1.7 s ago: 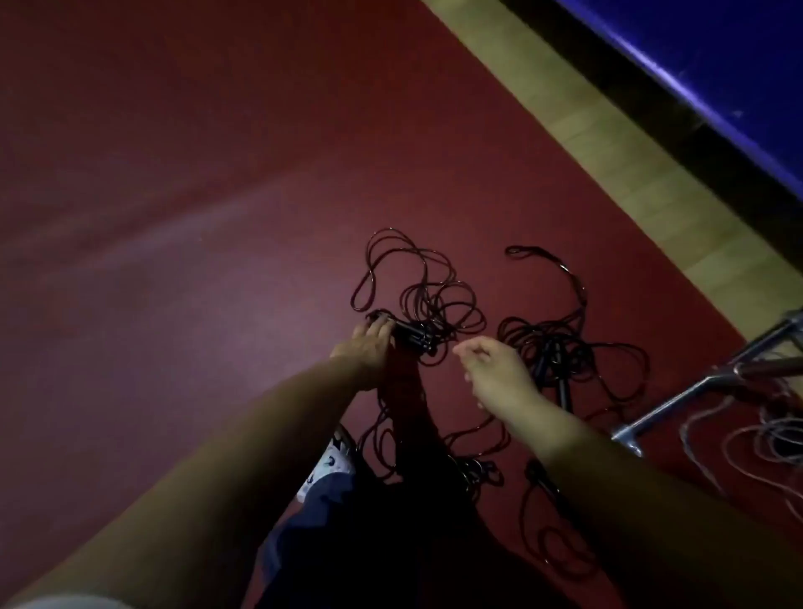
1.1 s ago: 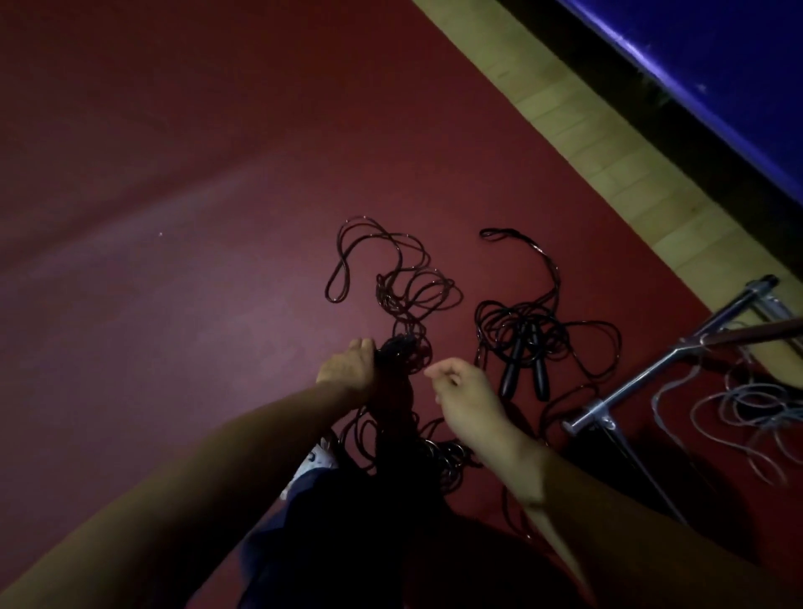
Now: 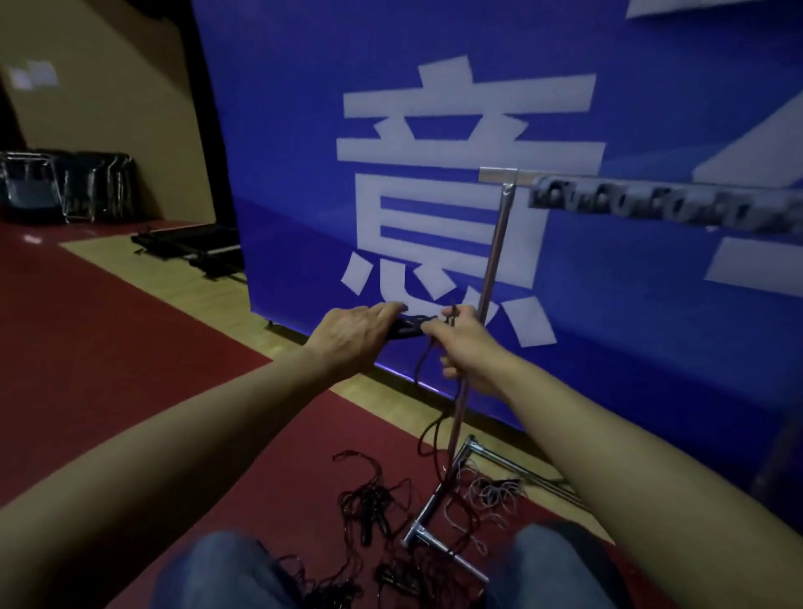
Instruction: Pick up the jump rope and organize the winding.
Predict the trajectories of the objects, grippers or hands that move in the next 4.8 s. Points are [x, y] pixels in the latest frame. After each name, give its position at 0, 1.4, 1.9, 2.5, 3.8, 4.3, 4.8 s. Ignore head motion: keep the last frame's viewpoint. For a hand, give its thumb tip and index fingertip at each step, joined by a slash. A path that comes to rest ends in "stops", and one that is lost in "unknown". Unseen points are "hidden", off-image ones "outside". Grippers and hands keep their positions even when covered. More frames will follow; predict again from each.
black jump rope: [420, 329] [367, 393] [371, 396] [374, 417] [351, 393] [318, 393] [334, 328]
left hand: [389, 330]/[397, 305] [362, 405]/[360, 401] [379, 409]/[372, 411] [377, 411]/[374, 418] [349, 377]/[351, 364] [307, 376]/[299, 363] [310, 352]/[336, 360]
right hand: [422, 321]/[438, 314] [396, 396]/[391, 402] [369, 395]/[363, 400] [390, 399]/[390, 392] [346, 438]/[344, 419] [347, 434]/[343, 441] [351, 294]/[350, 312]

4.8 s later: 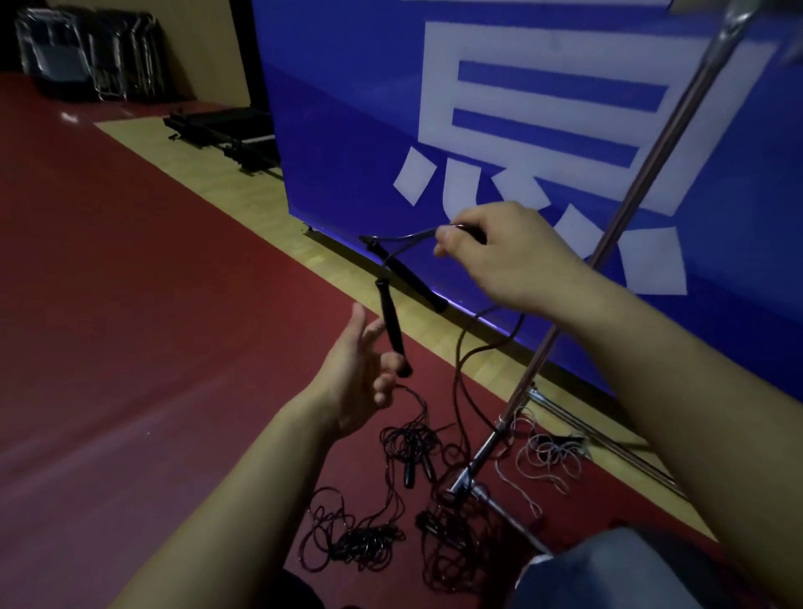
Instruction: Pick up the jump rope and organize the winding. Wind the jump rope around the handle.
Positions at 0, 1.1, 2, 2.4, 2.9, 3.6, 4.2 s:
black jump rope: [404, 274] [361, 215] [332, 381] [413, 418] [407, 435] [397, 439] [406, 380]
left hand: [362, 304]/[399, 315] [334, 149]/[365, 150] [361, 336]/[383, 346] [449, 365]/[461, 381] [451, 389]/[450, 410] [409, 410]/[410, 423] [379, 374]/[386, 370]
right hand: [442, 221]/[436, 252] [549, 307]/[538, 306] [598, 292]/[583, 230] [448, 412]/[440, 397] [475, 393]/[474, 395] [473, 380]/[464, 379] [421, 402]/[411, 426]

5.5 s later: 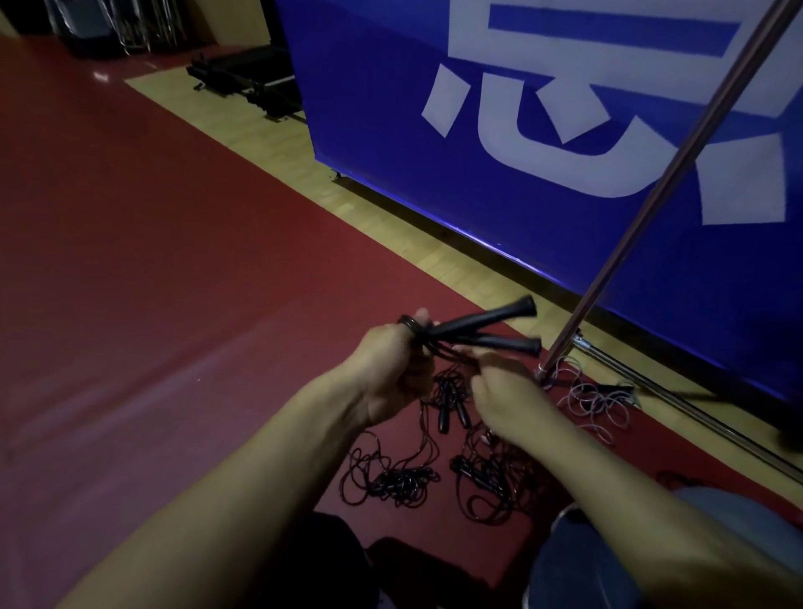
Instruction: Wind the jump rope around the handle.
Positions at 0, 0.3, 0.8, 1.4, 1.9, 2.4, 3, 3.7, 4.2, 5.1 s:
black jump rope: [462, 335] [489, 401] [497, 437] [423, 393] [434, 303] [411, 297] [439, 309] [455, 380] [435, 322] [445, 322]
left hand: [424, 315]/[437, 334] [467, 361]/[466, 385] [478, 394]/[478, 427] [397, 382]/[399, 382] [391, 286]/[415, 300] [371, 288]/[396, 298] [402, 294]/[428, 308] [432, 346]/[436, 375] [392, 303]/[417, 322] [400, 295]/[420, 319]
right hand: [465, 362]/[457, 371] [495, 314]/[507, 330] [496, 321]/[527, 338] [522, 330]/[507, 319] [461, 378]/[456, 379] [432, 378]/[418, 369] [430, 367]/[425, 364] [488, 356]/[485, 345] [445, 364]/[453, 377] [469, 323]/[442, 327]

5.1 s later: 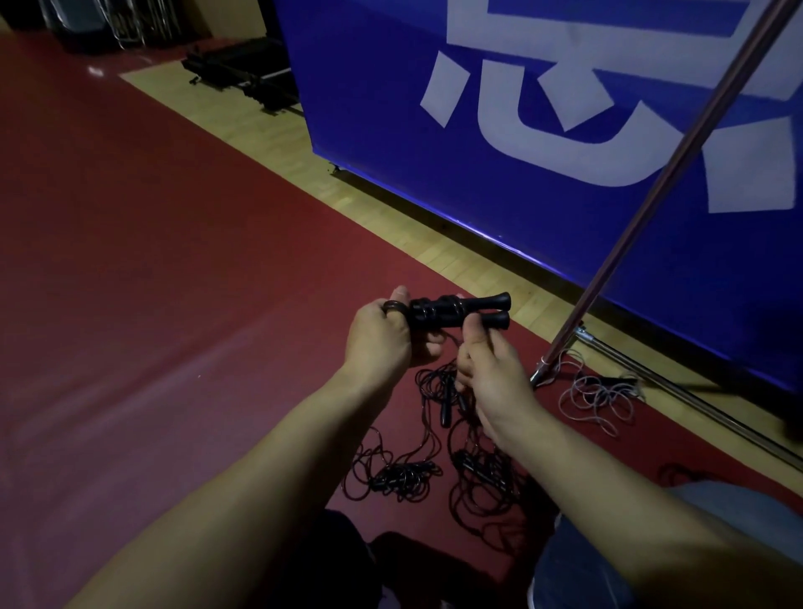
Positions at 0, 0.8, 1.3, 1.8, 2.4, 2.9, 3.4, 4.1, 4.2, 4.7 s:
black jump rope: [445, 314] [455, 317] [458, 315] [444, 303] [399, 283] [441, 388] [422, 322] [422, 296] [410, 286] [398, 283]
left hand: [399, 286]/[419, 311] [415, 276]/[429, 316] [411, 279]/[421, 311] [385, 274]/[417, 309] [357, 292]/[378, 298] [403, 340]/[412, 366] [368, 316]/[389, 318] [362, 278]/[384, 291] [353, 283]/[376, 290] [352, 292]/[366, 292]
right hand: [470, 314]/[443, 319] [442, 319]/[424, 320] [447, 317]/[436, 316] [440, 313]/[438, 308] [421, 353]/[402, 351] [463, 340]/[448, 339] [431, 353]/[440, 347] [444, 357]/[427, 367] [455, 341]/[435, 340] [436, 343]/[421, 332]

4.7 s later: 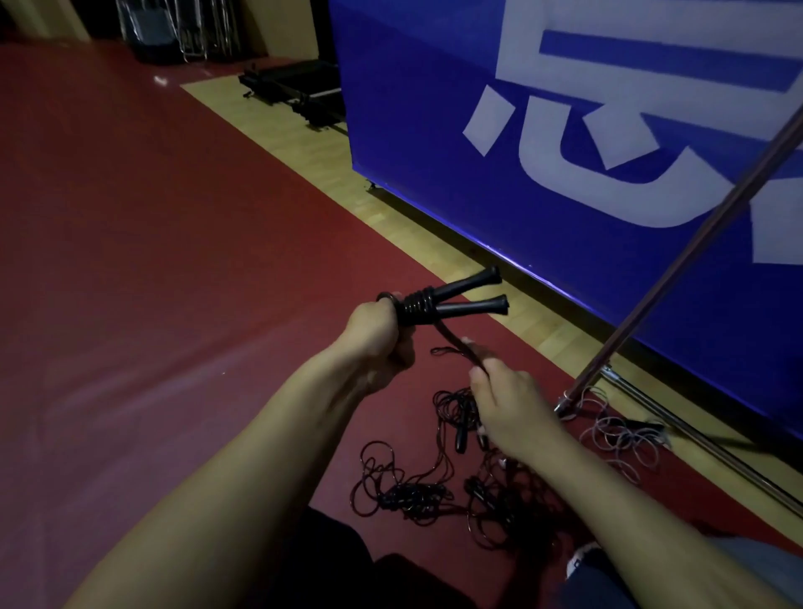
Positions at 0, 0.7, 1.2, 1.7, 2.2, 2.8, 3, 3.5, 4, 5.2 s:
black jump rope: [438, 304] [459, 398] [449, 328] [438, 316] [454, 324] [467, 337] [451, 319] [460, 392] [447, 370] [458, 325]
left hand: [393, 308]/[407, 309] [415, 354]/[427, 373] [394, 328]/[415, 325] [387, 322]/[403, 325] [402, 331]/[418, 332] [417, 333]/[434, 340] [407, 332]/[420, 328] [414, 350]/[432, 369] [403, 338]/[414, 351] [405, 333]/[419, 334]
right hand: [470, 366]/[455, 354] [511, 357]/[494, 347] [465, 370]/[470, 376] [470, 361]/[450, 363] [477, 348]/[465, 351] [460, 363]/[449, 389] [461, 368]/[444, 392] [508, 364]/[492, 365] [485, 389]/[470, 374] [489, 336]/[465, 337]

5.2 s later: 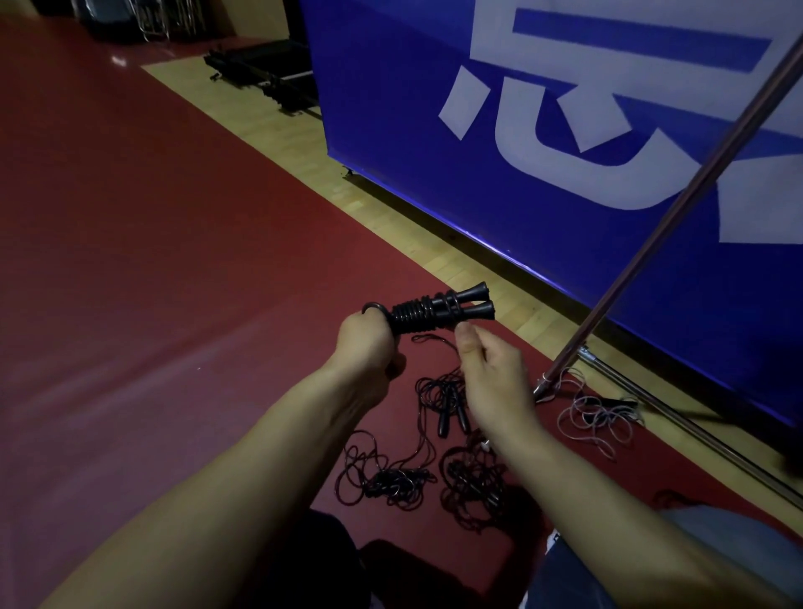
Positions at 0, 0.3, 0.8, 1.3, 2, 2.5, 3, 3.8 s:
black jump rope: [433, 311] [434, 307] [437, 317] [448, 314] [405, 311] [439, 358] [432, 363] [369, 306]
left hand: [380, 321]/[395, 321] [379, 324]/[395, 319] [386, 334]/[402, 328] [406, 278]/[405, 299] [371, 285]/[395, 282] [424, 314]/[441, 327] [409, 329]/[435, 339] [340, 296]/[363, 285]
right hand: [463, 321]/[440, 323] [455, 327]/[449, 318] [455, 318]/[449, 337] [451, 320]/[438, 332] [420, 367]/[410, 400] [471, 337]/[459, 318] [499, 323]/[507, 335] [477, 312]/[443, 350]

